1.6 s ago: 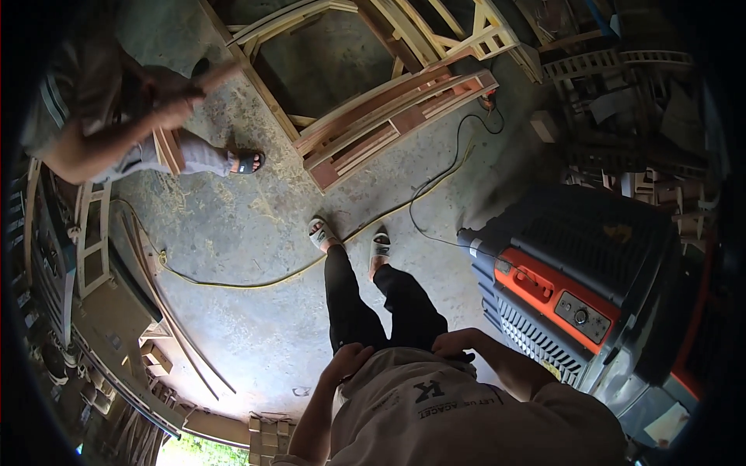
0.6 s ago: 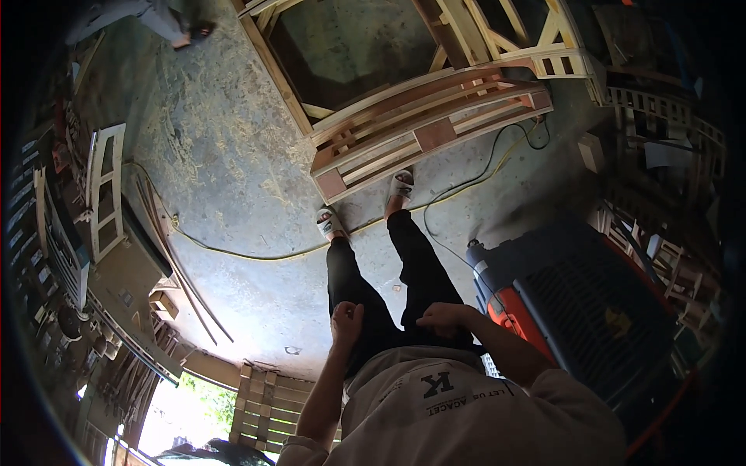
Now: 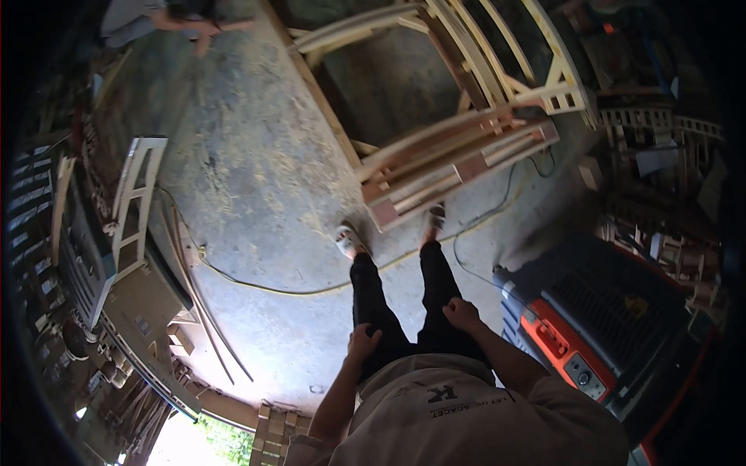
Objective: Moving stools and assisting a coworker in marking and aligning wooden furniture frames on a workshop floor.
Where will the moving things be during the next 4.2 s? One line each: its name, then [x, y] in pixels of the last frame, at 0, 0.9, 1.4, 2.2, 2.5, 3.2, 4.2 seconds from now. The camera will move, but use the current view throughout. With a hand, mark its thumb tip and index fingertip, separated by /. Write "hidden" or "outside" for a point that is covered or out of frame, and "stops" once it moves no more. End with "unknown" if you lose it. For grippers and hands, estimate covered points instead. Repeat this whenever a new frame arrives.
left hand: [379, 332]/[368, 324] [294, 302]/[287, 306] [215, 239]/[215, 245] [157, 113]/[154, 124] [145, 80]/[143, 89] [119, 55]/[119, 64] [83, 68]/[82, 74]
right hand: [445, 309]/[451, 311] [379, 285]/[392, 282] [273, 214]/[288, 212] [213, 79]/[227, 81] [203, 60]/[218, 61] [147, 45]/[157, 47] [92, 42]/[96, 43]

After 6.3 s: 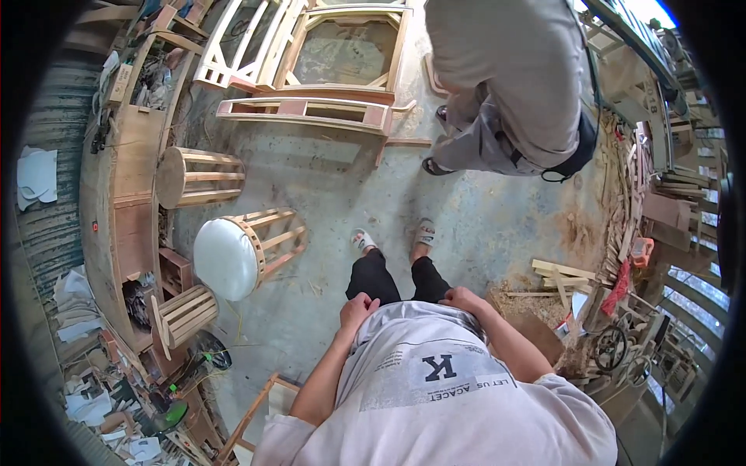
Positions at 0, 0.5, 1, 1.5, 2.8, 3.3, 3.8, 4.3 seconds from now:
left hand: [379, 301]/[368, 305] [309, 292]/[309, 297] [269, 299]/[270, 304] [237, 261]/[238, 266] [231, 235]/[231, 241] [233, 221]/[225, 227] [224, 202]/[217, 208] [209, 190]/[207, 197]
right hand: [440, 303]/[448, 303] [407, 301]/[419, 305] [397, 285]/[403, 290] [361, 233]/[367, 238] [358, 202]/[359, 208] [305, 205]/[315, 213] [280, 228]/[300, 242] [269, 217]/[277, 227]

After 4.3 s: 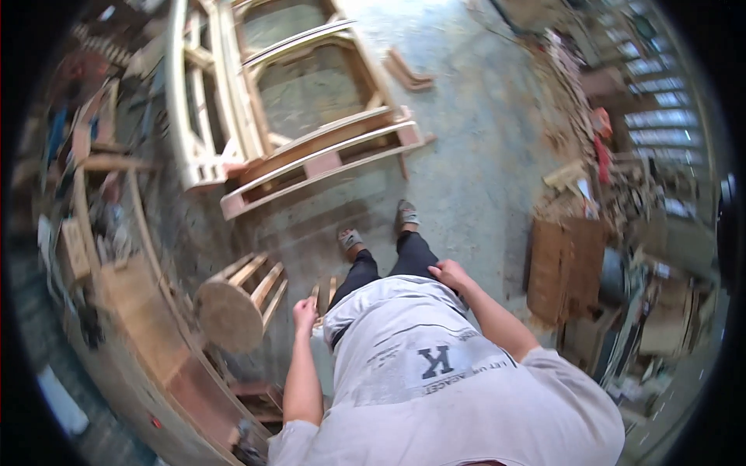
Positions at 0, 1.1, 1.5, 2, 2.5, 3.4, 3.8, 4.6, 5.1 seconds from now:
left hand: [312, 296]/[313, 304] [310, 266]/[309, 273] [327, 275]/[326, 282] [448, 280]/[437, 287] [459, 278]/[449, 292] [456, 277]/[451, 288] [456, 285]/[448, 294] [456, 284]/[449, 297] [467, 281]/[461, 295]
right hand: [430, 269]/[436, 274] [438, 276]/[443, 283] [470, 268]/[477, 273] [521, 259]/[525, 263] [524, 240]/[525, 245] [500, 234]/[501, 235] [500, 239]/[500, 239] [508, 239]/[507, 240] [509, 239]/[509, 240]

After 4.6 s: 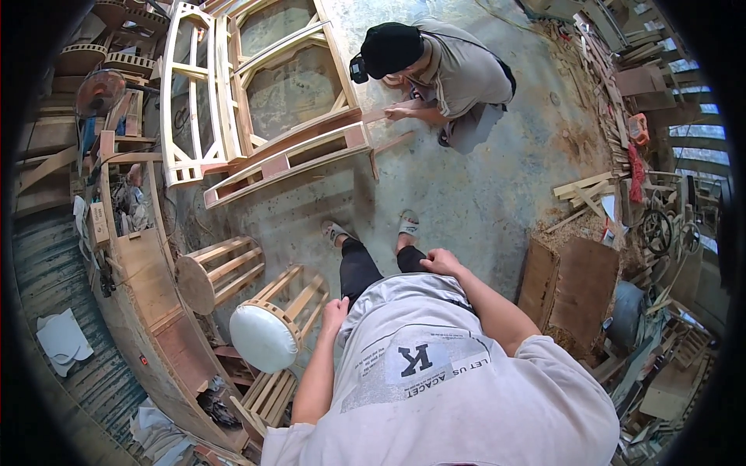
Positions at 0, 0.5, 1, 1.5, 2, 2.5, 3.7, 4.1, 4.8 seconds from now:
left hand: [347, 298]/[342, 309] [355, 298]/[350, 310] [352, 298]/[348, 309] [338, 291]/[336, 300] [317, 273]/[304, 270] [305, 272]/[285, 268] [311, 260]/[297, 263] stops
right hand: [422, 262]/[428, 263] [427, 262]/[433, 262] [424, 262]/[432, 263] [416, 264]/[422, 265] [383, 262]/[393, 264] [353, 261]/[369, 253] [369, 249]/[384, 248] stops

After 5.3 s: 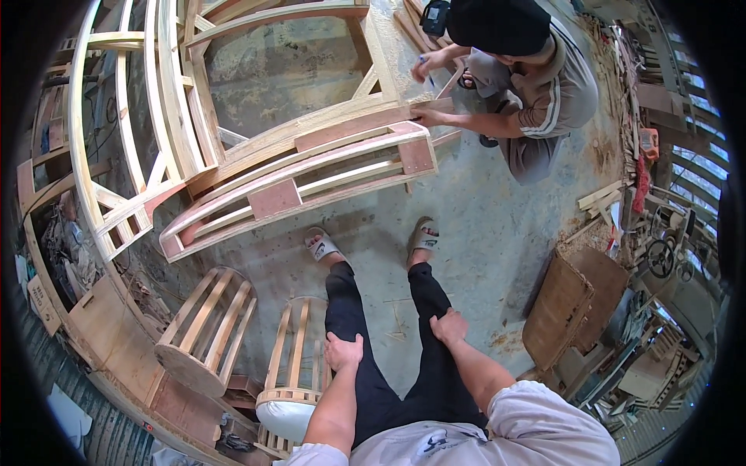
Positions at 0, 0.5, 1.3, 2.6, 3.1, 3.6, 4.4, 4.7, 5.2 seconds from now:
wooden armrest frame with plywood patches: [289, 190] [289, 190] [289, 190] [302, 186] stops
left hand: [357, 337]/[330, 335] [355, 334]/[328, 332] [358, 337]/[332, 336] [273, 164]/[263, 163] [274, 169]/[267, 168] [274, 170]/[270, 171] [275, 168]/[272, 170] [275, 170]/[272, 170] [281, 167]/[278, 168]
right hand: [436, 318]/[450, 315] [435, 316]/[449, 314] [435, 317]/[450, 315] [421, 299]/[428, 293] [410, 296]/[421, 283] [408, 299]/[417, 288] [398, 258]/[403, 249] [348, 121]/[353, 114] [344, 138]/[349, 136]

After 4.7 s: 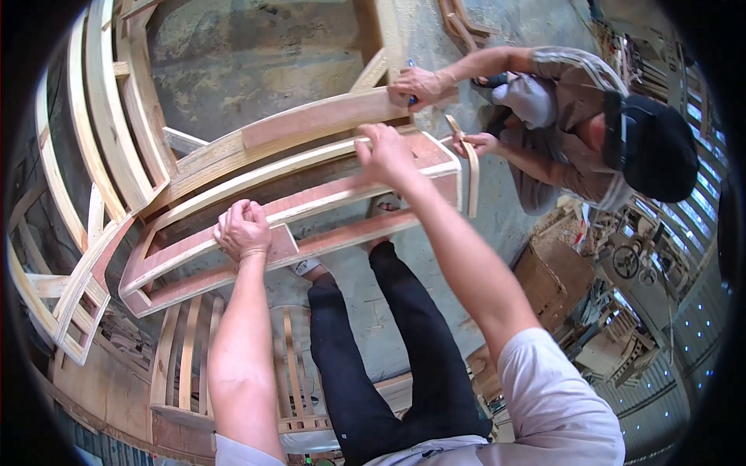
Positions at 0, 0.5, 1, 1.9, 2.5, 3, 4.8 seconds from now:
right hand: [361, 142]/[366, 130] [344, 154]/[349, 148] [412, 330]/[423, 314] [420, 329]/[427, 317] [413, 333]/[422, 322] [414, 332]/[422, 321] unknown

